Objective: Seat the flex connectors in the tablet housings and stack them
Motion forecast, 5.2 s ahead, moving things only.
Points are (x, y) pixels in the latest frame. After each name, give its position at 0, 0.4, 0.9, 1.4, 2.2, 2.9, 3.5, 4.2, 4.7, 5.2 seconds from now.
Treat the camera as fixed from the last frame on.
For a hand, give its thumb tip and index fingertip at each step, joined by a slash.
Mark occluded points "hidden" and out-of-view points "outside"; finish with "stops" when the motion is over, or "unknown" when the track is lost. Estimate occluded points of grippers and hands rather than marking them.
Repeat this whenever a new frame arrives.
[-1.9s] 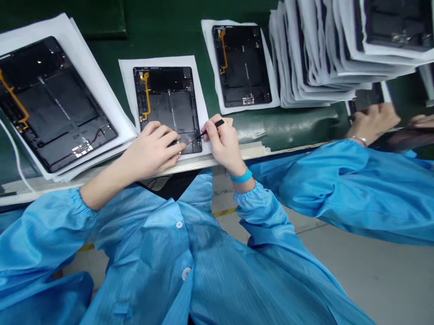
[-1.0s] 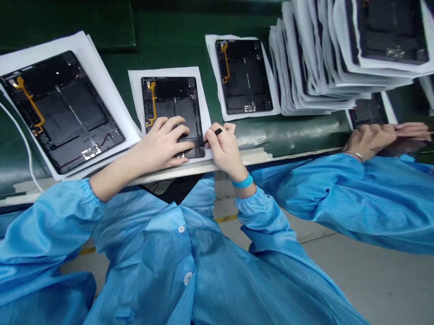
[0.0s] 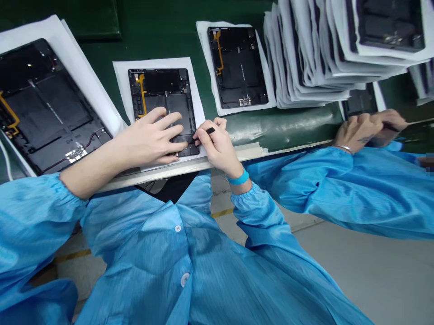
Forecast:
black pry stick: (204, 135) (203, 135) (203, 136) (204, 134) (200, 132) (216, 144) (192, 197) (184, 190) (191, 190) (164, 207)
black tablet housing on white sheet: (163, 111) (163, 111) (163, 111) (163, 111) (163, 111) (160, 117) (165, 113) (161, 113) (166, 121) (111, 72)
left hand: (179, 155)/(181, 146) (179, 157)/(181, 144) (179, 157)/(180, 144) (179, 154)/(184, 143) (175, 150)/(185, 141) (162, 90)/(166, 69) (145, 71)/(145, 57) (144, 74)/(140, 61) (145, 75)/(140, 77) outside/(30, 2)
right hand: (198, 129)/(194, 142) (197, 130)/(194, 143) (197, 131)/(195, 144) (199, 130)/(194, 142) (195, 134)/(195, 141) (216, 136)/(203, 152) (193, 185)/(187, 200) (184, 178)/(181, 194) (198, 175)/(192, 187) (170, 189)/(167, 205)

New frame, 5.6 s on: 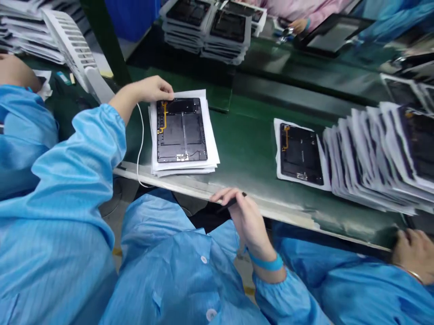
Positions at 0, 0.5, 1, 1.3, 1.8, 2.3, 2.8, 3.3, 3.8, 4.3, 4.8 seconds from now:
black pry stick: (232, 201) (252, 189) (268, 178) (277, 172) (319, 231) (320, 220) (265, 234) (286, 183) (275, 184) (286, 185) (287, 187)
black tablet housing on white sheet: (181, 130) (181, 132) (185, 129) (217, 153) stops
black tablet housing on white sheet: (300, 154) (300, 154) (300, 154) (300, 154) (302, 149) (300, 150) (248, 159) (264, 160) stops
short stack of tablet housings: (182, 141) (179, 143) (180, 139) (211, 156) stops
right hand: (237, 188)/(223, 205) (210, 127)/(209, 123) (201, 133)/(204, 134) (266, 165)/(256, 159) (321, 218)/(294, 206) (323, 206)/(316, 212) (268, 213)/(256, 230) (287, 177)/(272, 184) (277, 176)/(265, 184) (287, 178)/(269, 183) (287, 180)/(271, 187)

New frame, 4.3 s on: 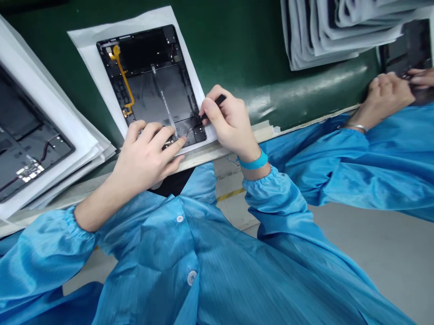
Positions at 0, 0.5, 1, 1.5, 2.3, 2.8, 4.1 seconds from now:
black pry stick: (212, 108) (213, 111) (202, 124) (200, 126) (201, 123) (198, 126) (213, 111)
right hand: (203, 98)/(196, 117) (203, 104)/(200, 121) (194, 118)/(190, 132) (192, 119)/(190, 131) (192, 121)/(188, 131) (190, 124)/(184, 132) (210, 98)/(200, 117)

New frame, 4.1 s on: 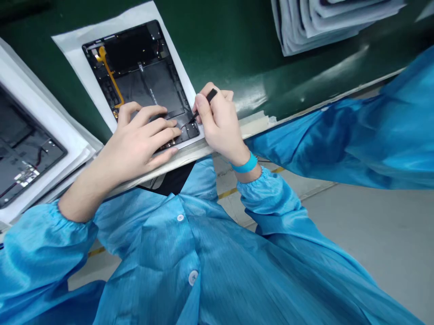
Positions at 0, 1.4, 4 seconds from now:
black tablet housing on white sheet: (140, 87) (153, 105) hidden
left hand: (177, 147)/(183, 137) (116, 49)/(111, 28) unknown
right hand: (197, 92)/(192, 113) (211, 152)/(215, 173) (136, 79)/(140, 88)

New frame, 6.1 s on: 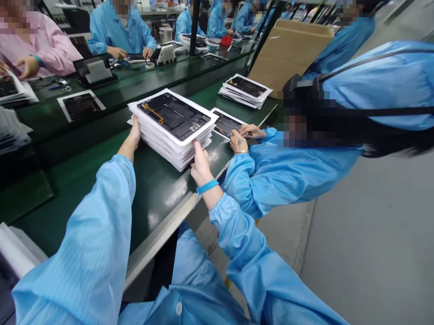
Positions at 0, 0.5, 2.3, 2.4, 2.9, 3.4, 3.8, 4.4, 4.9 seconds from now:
black pry stick: hidden hidden (193, 189) (193, 195) (193, 192) (167, 244) (138, 299) (127, 239) (133, 237)
black tablet housing on white sheet: (174, 116) (156, 129) (156, 127) (156, 128) (158, 128) (110, 205) (110, 230) (102, 234) (102, 234)
tall stack of tablet housings: (173, 135) (156, 149) (161, 150) stops
right hand: (192, 139)/(194, 144) (176, 152)/(183, 161) (188, 177)/(190, 181) (186, 186)/(189, 189) (184, 181)/(185, 186) (158, 220)/(182, 226) (125, 287)/(128, 312) (109, 251)/(128, 247) (120, 243)/(136, 241)

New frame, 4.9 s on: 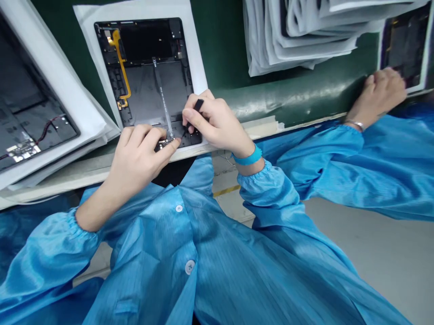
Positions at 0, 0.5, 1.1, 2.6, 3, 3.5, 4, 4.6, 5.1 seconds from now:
black pry stick: (193, 115) (206, 108) (200, 126) (195, 126) (200, 119) (205, 113) (213, 114) (203, 121) (227, 121)
left hand: (170, 148)/(177, 142) (174, 148)/(179, 144) (169, 153)/(175, 140) (170, 148)/(174, 143) (166, 148)/(173, 144) (169, 148)/(178, 138) (173, 145)/(180, 136) (171, 148)/(178, 138) (173, 141)/(175, 129)
right hand: (177, 109)/(188, 123) (186, 109)/(195, 124) (194, 120)/(186, 135) (185, 121)/(177, 136) (189, 113)/(186, 128) (200, 104)/(194, 123) (210, 105)/(198, 122) (196, 118)/(189, 127) (229, 111)/(212, 129)

